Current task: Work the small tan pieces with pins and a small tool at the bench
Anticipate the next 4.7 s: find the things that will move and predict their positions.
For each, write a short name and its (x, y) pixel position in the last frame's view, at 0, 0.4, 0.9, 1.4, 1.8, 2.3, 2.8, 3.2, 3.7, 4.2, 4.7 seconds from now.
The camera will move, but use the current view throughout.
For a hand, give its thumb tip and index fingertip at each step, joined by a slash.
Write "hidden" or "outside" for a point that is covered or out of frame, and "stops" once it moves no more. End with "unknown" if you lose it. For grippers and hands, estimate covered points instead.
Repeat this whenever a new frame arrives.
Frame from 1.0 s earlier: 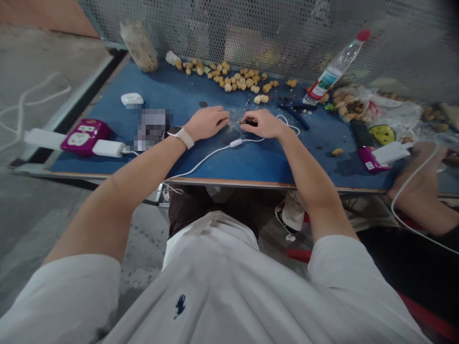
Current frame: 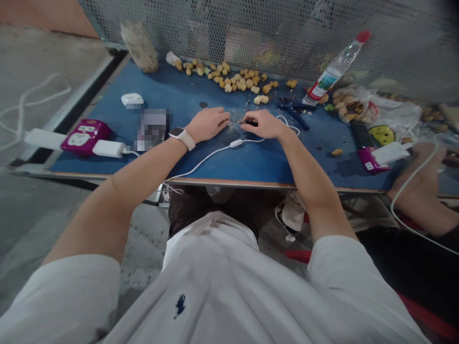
small tan piece: hidden hidden hidden (223, 122) (224, 122) (226, 122) (231, 143) hidden hidden hidden (234, 135)
white cable with inline switch: (235, 143) (235, 143) (235, 143) (235, 143) (235, 143) (235, 143) (239, 144) (242, 150) (245, 153) (239, 146) (238, 139)
left hand: (227, 121)/(227, 125) (228, 122)/(228, 127) (230, 124)/(230, 129) (227, 123)/(227, 125) (227, 121)/(226, 126) (229, 124)/(227, 127) (238, 150)/(228, 147) (238, 150)/(235, 151) (242, 153)/(239, 154) (238, 145)/(235, 148) (236, 139)/(234, 140)

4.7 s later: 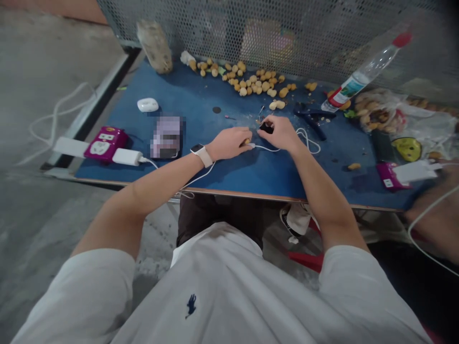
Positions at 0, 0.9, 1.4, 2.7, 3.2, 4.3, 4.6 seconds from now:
small tan piece: (246, 141) (241, 123) (241, 124) stops
left hand: (248, 145)/(246, 146) (244, 125)/(244, 125) (243, 126)/(243, 126) (235, 127)/(238, 129) stops
right hand: (252, 131)/(256, 127) (246, 129)/(251, 133) (245, 130)/(252, 135) (248, 128)/(255, 137) stops

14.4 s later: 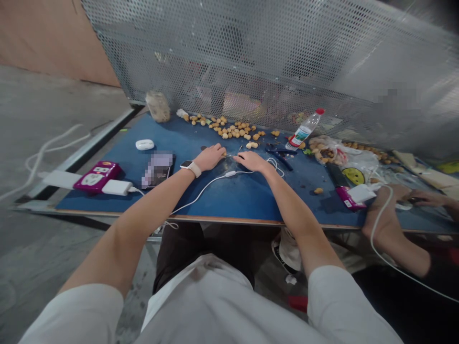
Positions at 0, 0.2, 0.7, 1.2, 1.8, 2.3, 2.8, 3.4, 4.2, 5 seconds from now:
small black rotary tool: (240, 157) (240, 157) (240, 158) (239, 157) (240, 158) (240, 157) (241, 157) (241, 156) (243, 156) (252, 153)
small tan piece: (224, 154) (224, 154) (224, 154) (224, 154) (225, 154) (225, 154) (224, 154) (224, 154) (213, 151) (233, 176)
left hand: (222, 155)/(223, 156) (222, 155)/(223, 156) (222, 155)/(223, 155) (221, 156)/(222, 157) (222, 156)/(223, 156) (222, 155)/(223, 155) (222, 156)/(223, 156) (222, 156)/(222, 154) (211, 152)/(210, 150) (234, 177)/(231, 180)
right hand: (233, 157)/(237, 165) (232, 157)/(237, 165) (232, 157)/(237, 165) (231, 159)/(237, 166) (232, 157)/(237, 165) (233, 157)/(238, 165) (233, 157)/(238, 165) (233, 157)/(239, 164) (237, 158)/(238, 160) (243, 152)/(246, 154)

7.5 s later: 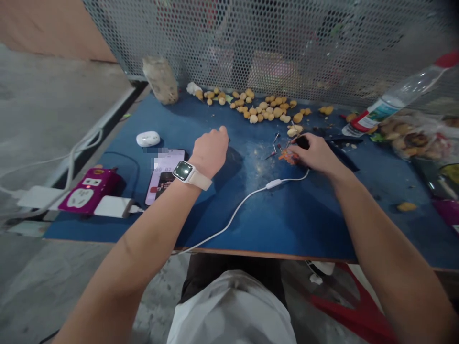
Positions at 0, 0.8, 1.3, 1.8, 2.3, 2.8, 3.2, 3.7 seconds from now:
small black rotary tool: (302, 142) (290, 145) (286, 146) (285, 146) (280, 144) stops
small tan piece: hidden (252, 144) (274, 175) (270, 169) (266, 166) (267, 167) (259, 147) (250, 141)
white cable with inline switch: (273, 183) (273, 183) (275, 178) (272, 174) (268, 171) stops
left hand: (220, 146)/(220, 139) (251, 150)/(253, 152) (273, 178)/(269, 175) (270, 176)/(265, 174) (267, 173)/(262, 172) (268, 173)/(262, 173) (258, 151)/(258, 148) (245, 144)/(249, 142)
right hand: (287, 149)/(288, 145) (274, 146)/(278, 149) (273, 150)/(276, 150) (271, 150)/(275, 149) (271, 151)/(274, 150) (271, 151)/(274, 150) (269, 147)/(274, 151) (268, 146)/(271, 154)

